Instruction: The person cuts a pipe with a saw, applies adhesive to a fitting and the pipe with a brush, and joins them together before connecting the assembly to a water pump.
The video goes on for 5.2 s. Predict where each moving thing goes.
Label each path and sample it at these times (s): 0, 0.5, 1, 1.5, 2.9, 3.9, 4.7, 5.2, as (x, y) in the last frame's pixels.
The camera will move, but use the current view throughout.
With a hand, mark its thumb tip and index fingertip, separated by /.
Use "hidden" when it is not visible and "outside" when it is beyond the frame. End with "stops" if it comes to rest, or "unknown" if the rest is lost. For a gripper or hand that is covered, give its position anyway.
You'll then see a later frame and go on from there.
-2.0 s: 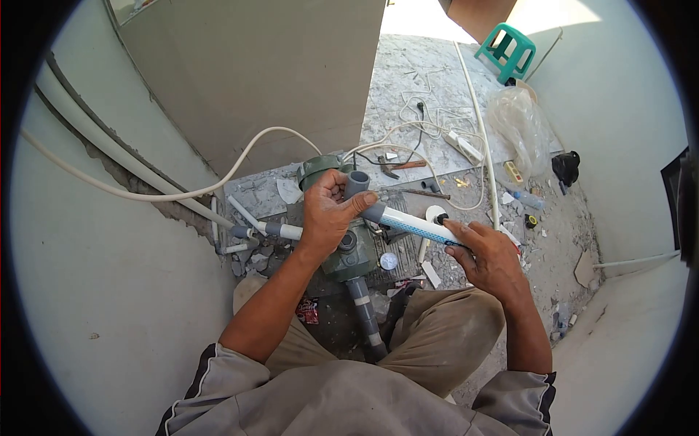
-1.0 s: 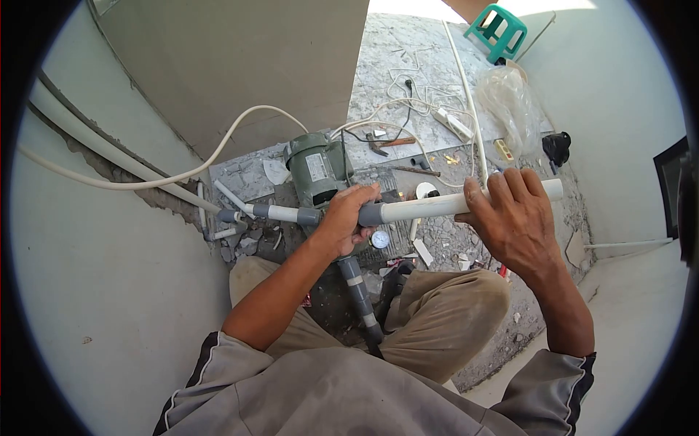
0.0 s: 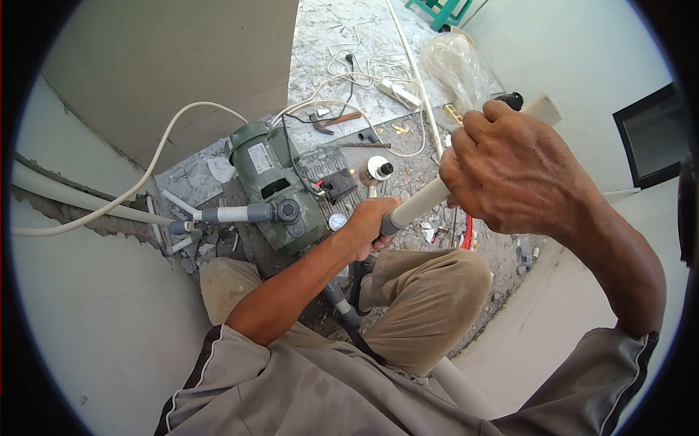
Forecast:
short white PVC pipe with grey elbow: (442, 189) (455, 183) (441, 104) (436, 112) (335, 184) (238, 182) (251, 277) (265, 293)
left hand: (395, 198)/(406, 223) (395, 180)/(401, 200) (366, 144)/(374, 175) (362, 143)/(342, 150) (301, 214)/(273, 200) (206, 235)/(208, 240) (194, 287)/(190, 279) (223, 276)/(218, 266)
right hand: (465, 186)/(488, 162) (483, 195)/(498, 174) (464, 170)/(480, 121) (385, 219)/(397, 160) (342, 215)/(313, 187) (295, 255)/(252, 229) (280, 181)/(272, 155) (251, 262)/(230, 236)

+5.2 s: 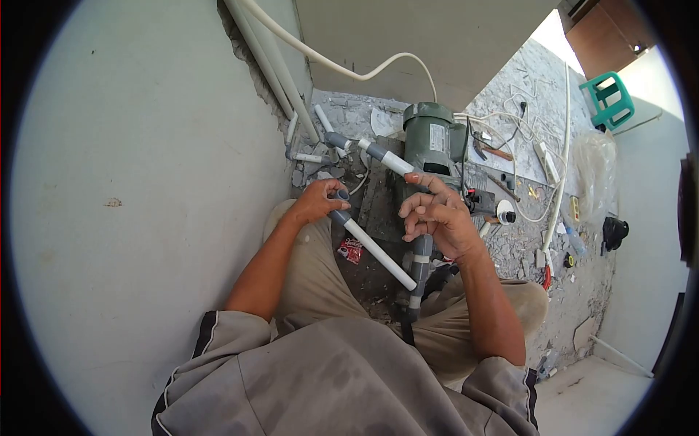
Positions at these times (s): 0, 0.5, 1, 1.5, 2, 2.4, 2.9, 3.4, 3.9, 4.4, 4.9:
short white PVC pipe with grey elbow: (371, 246) (366, 251) (364, 240) (390, 209) (406, 191) (503, 137) (536, 133) (531, 134) (528, 140) (543, 145) (549, 148)
black glue cap with brush: (508, 217) (508, 217) (508, 217) (508, 217) (508, 217) (508, 217) (508, 217) (516, 216) (519, 238) (553, 226) (551, 222)
left hand: (347, 207)/(346, 197) (367, 195)/(376, 179) (371, 189)/(383, 168) (392, 183)/(400, 157) (506, 168)/(502, 163) (544, 192)/(544, 188) (533, 191)/(528, 185) (525, 189)/(522, 182) (523, 191)/(520, 183) (537, 196)/(533, 190) (542, 198)/(540, 195)
right hand: (422, 210)/(409, 178) (397, 220)/(385, 184) (419, 207)/(392, 170) (416, 219)/(399, 173) (522, 209)/(541, 159) (549, 204)/(563, 182) (541, 207)/(548, 202) (519, 218)/(529, 210) (523, 238)/(533, 239) (560, 235)/(575, 225) (564, 230)/(568, 224)

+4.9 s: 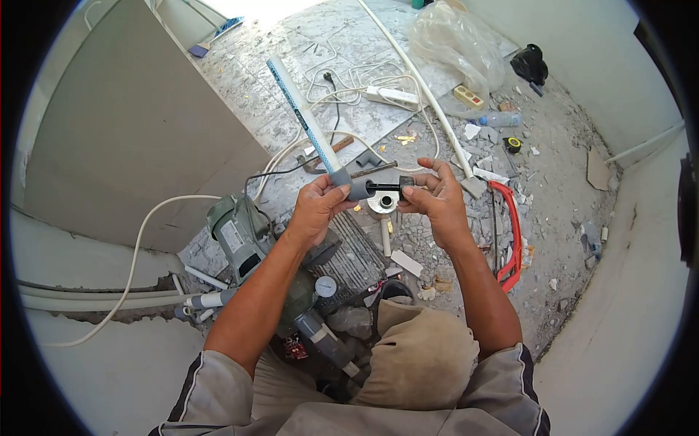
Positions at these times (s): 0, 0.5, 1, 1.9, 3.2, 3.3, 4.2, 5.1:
short white PVC pipe with grey elbow: (308, 124) (316, 133) (315, 130) (343, 144) (408, 232) stops
black glue cap with brush: (395, 186) (399, 189) (391, 185) (446, 188) (392, 196) (386, 198) (416, 198) (178, 277)
long white PVC pipe: (98, 306) (98, 306) (98, 306) (98, 306) (98, 306) (98, 306) (96, 295) (87, 328)
left hand: (347, 185)/(349, 179) (343, 187)/(350, 185) (341, 191)/(349, 186) (360, 195)/(366, 193) (327, 343)/(332, 336) (260, 346)/(261, 342) (156, 291)/(155, 290) (105, 330)/(105, 322)
right hand: (407, 188)/(418, 164) (404, 205)/(424, 166) (404, 193)/(411, 147) (450, 198)/(474, 179) (393, 204)/(391, 179) (389, 205)/(385, 181) (419, 195)/(419, 194) (163, 282)/(173, 254)

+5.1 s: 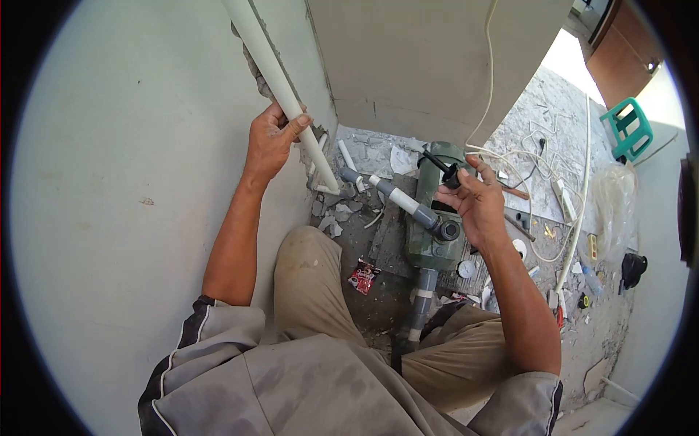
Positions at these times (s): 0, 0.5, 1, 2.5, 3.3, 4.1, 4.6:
black glue cap with brush: (446, 171) (368, 223) (368, 222) (388, 182) hidden (386, 197) (385, 212)
long white PVC pipe: (278, 87) (286, 100) (296, 94) (334, 82) (343, 74) (310, 103) (295, 93)
left hand: (306, 114)/(303, 107) (316, 132)/(315, 124) (333, 129)/(328, 123) (331, 136)/(327, 123) (330, 135)/(321, 126) (332, 133)/(327, 124) (329, 129)/(326, 123)
right hand: (462, 171)/(465, 158) (367, 227)/(386, 215) (367, 229)/(389, 217) (384, 192)/(387, 172) (328, 141)/(327, 131) (385, 210)/(399, 191) (388, 223)/(410, 210)

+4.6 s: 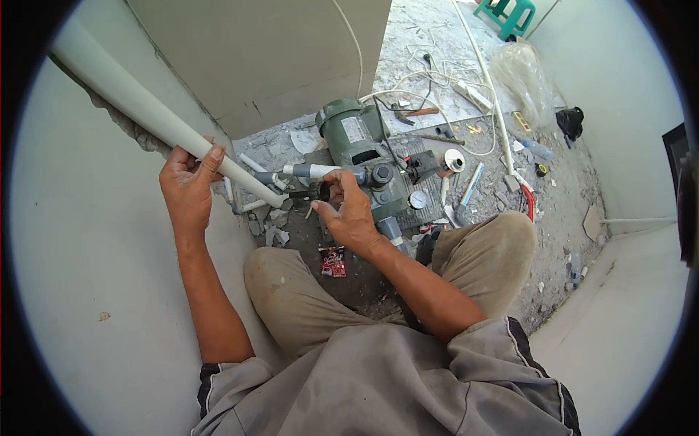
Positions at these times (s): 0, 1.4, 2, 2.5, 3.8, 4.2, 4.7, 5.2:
short white PVC pipe with grey elbow: (470, 190) (470, 190) (472, 185) (501, 183) (222, 142) (208, 150) (231, 198) (299, 252)
black glue cap with brush: (312, 192) (457, 164) (457, 164) (457, 164) hidden hidden hidden hidden
long white PVC pipe: (169, 129) (189, 163) (190, 159) (170, 138) (156, 119) (141, 124) (156, 124) (150, 130)
left hand: (218, 145)/(213, 141) (185, 153)/(179, 148) (188, 150)/(182, 144) (206, 143)/(200, 141) (201, 166)/(201, 153) (212, 165)/(203, 152) (183, 202)/(173, 193) (240, 219)/(241, 206)
right hand: (321, 200)/(333, 176) (468, 175)/(480, 172) (466, 203)/(468, 194) (494, 184)/(489, 166) (219, 145)/(213, 107) (117, 141)/(133, 124) (125, 131)/(140, 116) (118, 133)/(134, 119)

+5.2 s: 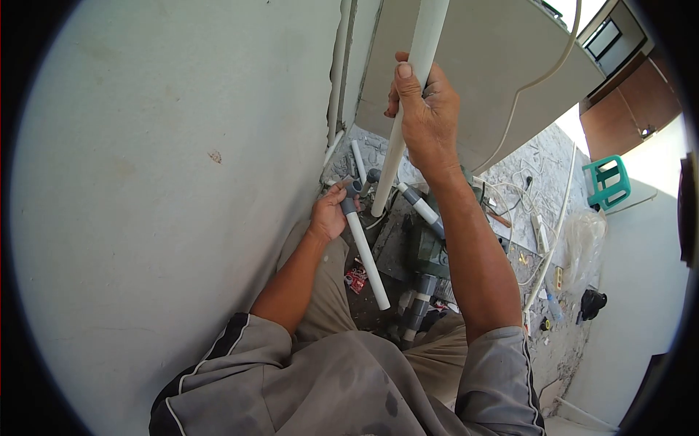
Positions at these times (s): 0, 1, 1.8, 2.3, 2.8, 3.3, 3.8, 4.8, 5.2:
short white PVC pipe with grey elbow: (365, 251) (379, 264) (377, 256) (373, 256) (372, 222) (382, 172) (380, 153) (363, 146) (361, 146)
long white PVC pipe: (412, 87) (401, 87) (394, 76) (389, 77) (365, 77) (359, 63) (345, 59) (337, 63) (335, 65)
left hand: (345, 190)/(352, 182) (353, 203)/(366, 204) (347, 193)/(359, 194) (343, 191)/(356, 193) (338, 161)/(349, 161) (342, 130)/(354, 123) (346, 132)/(349, 121) (342, 133)/(343, 128) (361, 145)/(372, 149)
right hand: (401, 63)/(393, 61) (378, 56)/(376, 56) (357, 53)/(366, 58) (356, 52)/(364, 57) (361, 125)/(384, 107) (398, 210)/(407, 195) (404, 184)/(415, 163) (385, 171)/(388, 154) (381, 171)/(387, 156)

